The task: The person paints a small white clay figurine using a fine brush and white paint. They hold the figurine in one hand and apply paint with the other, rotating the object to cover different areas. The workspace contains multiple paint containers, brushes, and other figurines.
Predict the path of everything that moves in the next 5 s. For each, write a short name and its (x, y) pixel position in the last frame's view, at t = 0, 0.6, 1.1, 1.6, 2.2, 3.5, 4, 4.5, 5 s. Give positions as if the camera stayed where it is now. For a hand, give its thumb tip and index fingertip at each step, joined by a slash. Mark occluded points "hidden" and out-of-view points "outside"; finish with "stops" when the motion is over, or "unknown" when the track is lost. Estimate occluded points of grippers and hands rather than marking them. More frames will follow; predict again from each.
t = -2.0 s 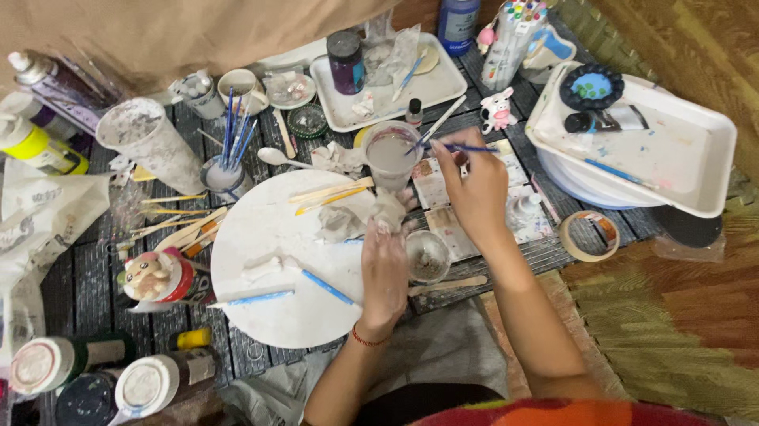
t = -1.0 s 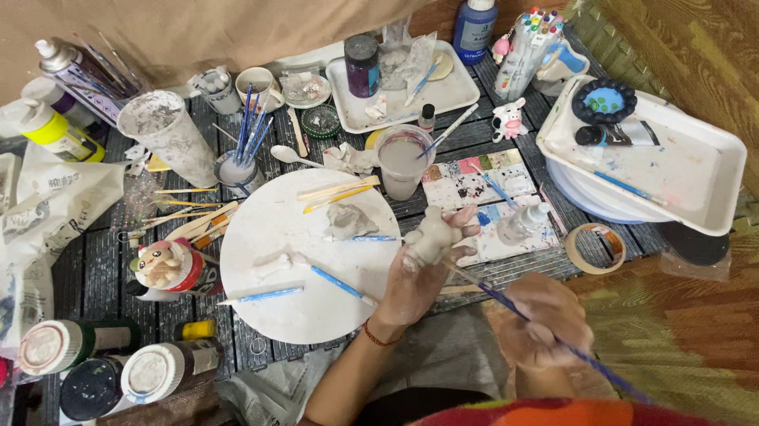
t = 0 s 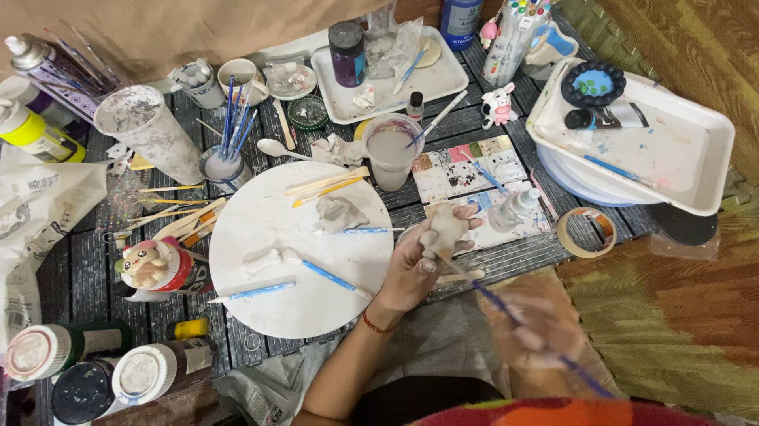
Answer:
small white clay figurine: (444, 230) (435, 227) (426, 226) (396, 230) (295, 241) (252, 233) (272, 236) (257, 247) (232, 243)
dark blue paintbrush: (528, 331) (507, 328) (530, 323) (491, 314) (441, 268) (381, 270) (421, 225) (393, 242) (344, 262)
left hand: (430, 266)/(457, 210) (421, 260)/(447, 206) (408, 255)/(440, 205) (383, 260)/(403, 195) (291, 288)/(293, 204) (253, 288)/(240, 204) (281, 284)/(261, 211) (253, 291)/(250, 218) (238, 284)/(222, 214)
right hand: (516, 325)/(513, 323) (533, 326)/(520, 311) (521, 329)/(518, 311) (503, 312)/(499, 293) (429, 271)/(427, 247) (405, 282)/(395, 260) (417, 233)/(404, 220) (389, 248)/(372, 240) (346, 263)/(346, 244)

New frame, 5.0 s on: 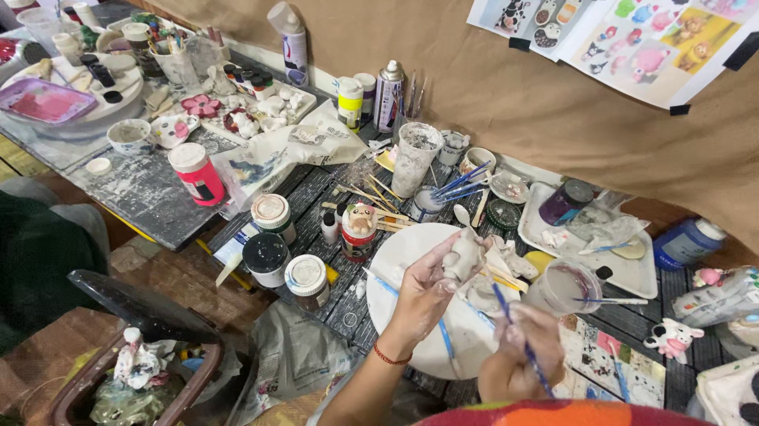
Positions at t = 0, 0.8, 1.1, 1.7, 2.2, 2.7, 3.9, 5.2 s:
small white clay figurine: (463, 256) (476, 265) (463, 255) (466, 255) (473, 259) (486, 270) (498, 278) (509, 287)
dark blue paintbrush: (519, 336) (525, 353) (546, 332) (535, 357) (549, 353) (632, 349) (574, 375) (565, 396)
left hand: (454, 282)/(464, 234) (460, 286)/(480, 242) (446, 278)/(470, 232) (445, 278)/(469, 232) (451, 285)/(477, 237) (455, 284)/(491, 255) (466, 276)/(515, 266) (473, 287)/(523, 280)
right hand: (532, 338)/(525, 326) (535, 346)/(531, 336) (550, 334)/(549, 323) (541, 359)/(527, 343) (539, 344)/(539, 333) (604, 330)/(606, 329) (583, 387)/(587, 374) (585, 398)/(584, 394)

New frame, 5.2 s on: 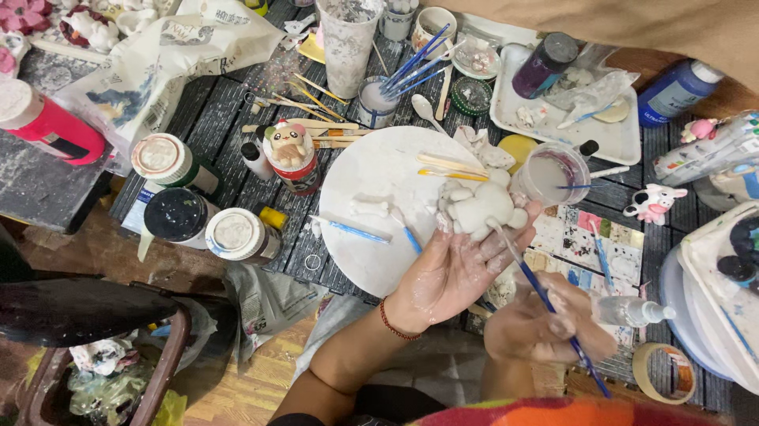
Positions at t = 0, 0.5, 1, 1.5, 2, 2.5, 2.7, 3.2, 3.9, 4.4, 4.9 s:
small white clay figurine: (485, 207) (497, 215) (497, 219) (512, 229) (512, 243) (511, 245) (508, 246) (516, 258) stops
dark blue paintbrush: (551, 309) (547, 321) (596, 331) (590, 351) (668, 356) (623, 351) (576, 344) (609, 356) (654, 379) (656, 374) (614, 369)
left hand: (442, 219)/(501, 192) (466, 242)/(497, 192) (463, 251)/(494, 197) (501, 272)/(507, 203) (503, 285)/(516, 210) (494, 283)/(513, 211) (498, 285)/(509, 208) (500, 305)/(521, 229) (502, 298)/(522, 232) (493, 290)/(518, 241) (496, 290)/(529, 252)
right hand: (573, 311)/(570, 300) (563, 348)/(572, 333) (633, 361)/(628, 339) (613, 388)/(617, 354) (691, 354)/(672, 336) (669, 389)/(648, 348) (624, 391)/(616, 347) (647, 383)/(643, 354) (692, 387)/(673, 359) (648, 362)/(638, 340) (627, 371)/(632, 349)

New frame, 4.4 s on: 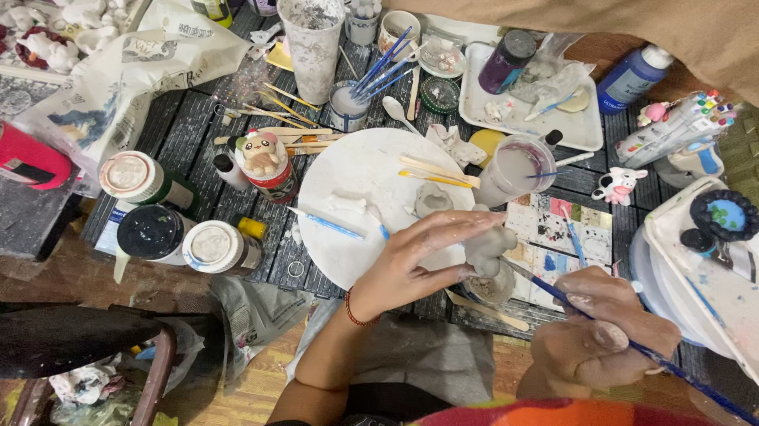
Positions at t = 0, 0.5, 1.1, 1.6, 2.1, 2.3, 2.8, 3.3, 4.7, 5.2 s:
small white clay figurine: (489, 247) (489, 246) (485, 231) (489, 248) (478, 232) (486, 236) (484, 233) (474, 230) (478, 239) (477, 238)
dark blue paintbrush: (623, 338) (585, 339) (614, 337) (637, 311) (587, 327) (551, 329) (542, 336) (554, 320) (562, 321) (611, 327)
left hand: (468, 276)/(485, 225) (470, 274)/(495, 234) (468, 259)/(487, 215) (473, 282)/(490, 217) (454, 267)/(485, 199) (458, 268)/(491, 203) (474, 274)/(483, 205) (467, 268)/(463, 206) (460, 274)/(469, 205) (462, 277)/(469, 206)
right hand: (614, 328)/(605, 309) (596, 339)/(600, 318) (622, 337)/(610, 312) (637, 310)/(622, 293) (613, 331)/(594, 300) (567, 365)/(569, 326) (576, 368)/(574, 332) (591, 363)/(587, 328) (546, 330)/(571, 311) (615, 355)/(615, 311)

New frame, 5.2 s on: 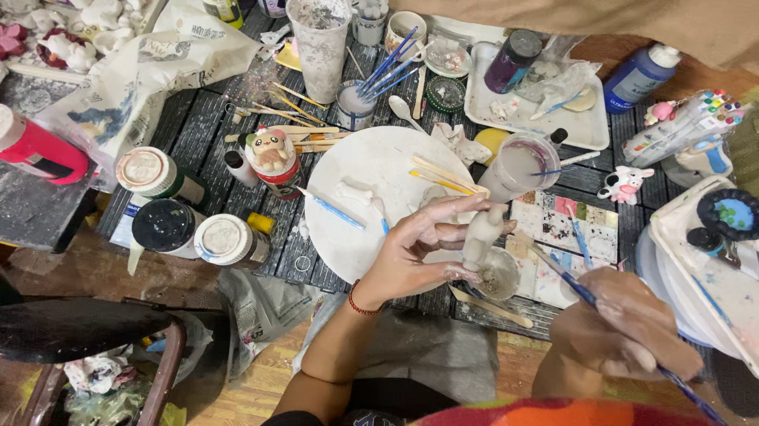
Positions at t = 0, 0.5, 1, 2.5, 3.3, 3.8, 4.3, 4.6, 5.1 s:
small white clay figurine: (483, 235) (486, 241) (485, 245) (512, 244) (420, 267) (410, 270) (422, 270) (420, 274) (425, 271)
dark blue paintbrush: (617, 325) (629, 316) (656, 263) (582, 267) (471, 276) (457, 276) (472, 285) (503, 307) (492, 333)
left hand: (467, 274)/(475, 203) (471, 282)/(478, 208) (471, 284)/(484, 206) (493, 273)/(490, 206) (411, 281)/(420, 249) (410, 289)/(408, 256) (408, 289)/(418, 258) (402, 278)/(420, 251) (390, 270)/(431, 244)
right hand: (620, 353)/(621, 310) (648, 339)/(640, 307) (715, 292)/(689, 261) (528, 260)/(570, 251) (430, 282)/(463, 278) (425, 279)/(452, 278) (473, 294)/(469, 272) (522, 337)/(506, 302) (494, 331)/(511, 323)

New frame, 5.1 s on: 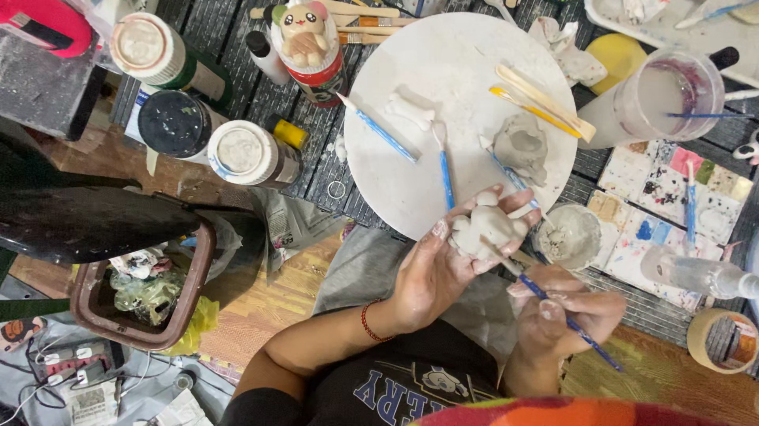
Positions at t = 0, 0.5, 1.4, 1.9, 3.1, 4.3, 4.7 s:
small white clay figurine: (487, 227) (493, 236) (497, 241) stops
dark blue paintbrush: (551, 304) (552, 306) (557, 308) (555, 310) (546, 314) (553, 310) (538, 322)
left hand: (442, 221)/(501, 191) (450, 235)/(506, 202) (445, 245)/(510, 204) (448, 249)/(509, 209) (434, 247)/(503, 215) (435, 241)/(509, 214) (436, 238)/(513, 210)
right hand: (556, 304)/(578, 296) (548, 297)/(570, 294) (559, 317)/(575, 297) (551, 303)/(567, 301) (539, 305)/(557, 302) (553, 303)/(573, 299) (529, 316)/(545, 310)

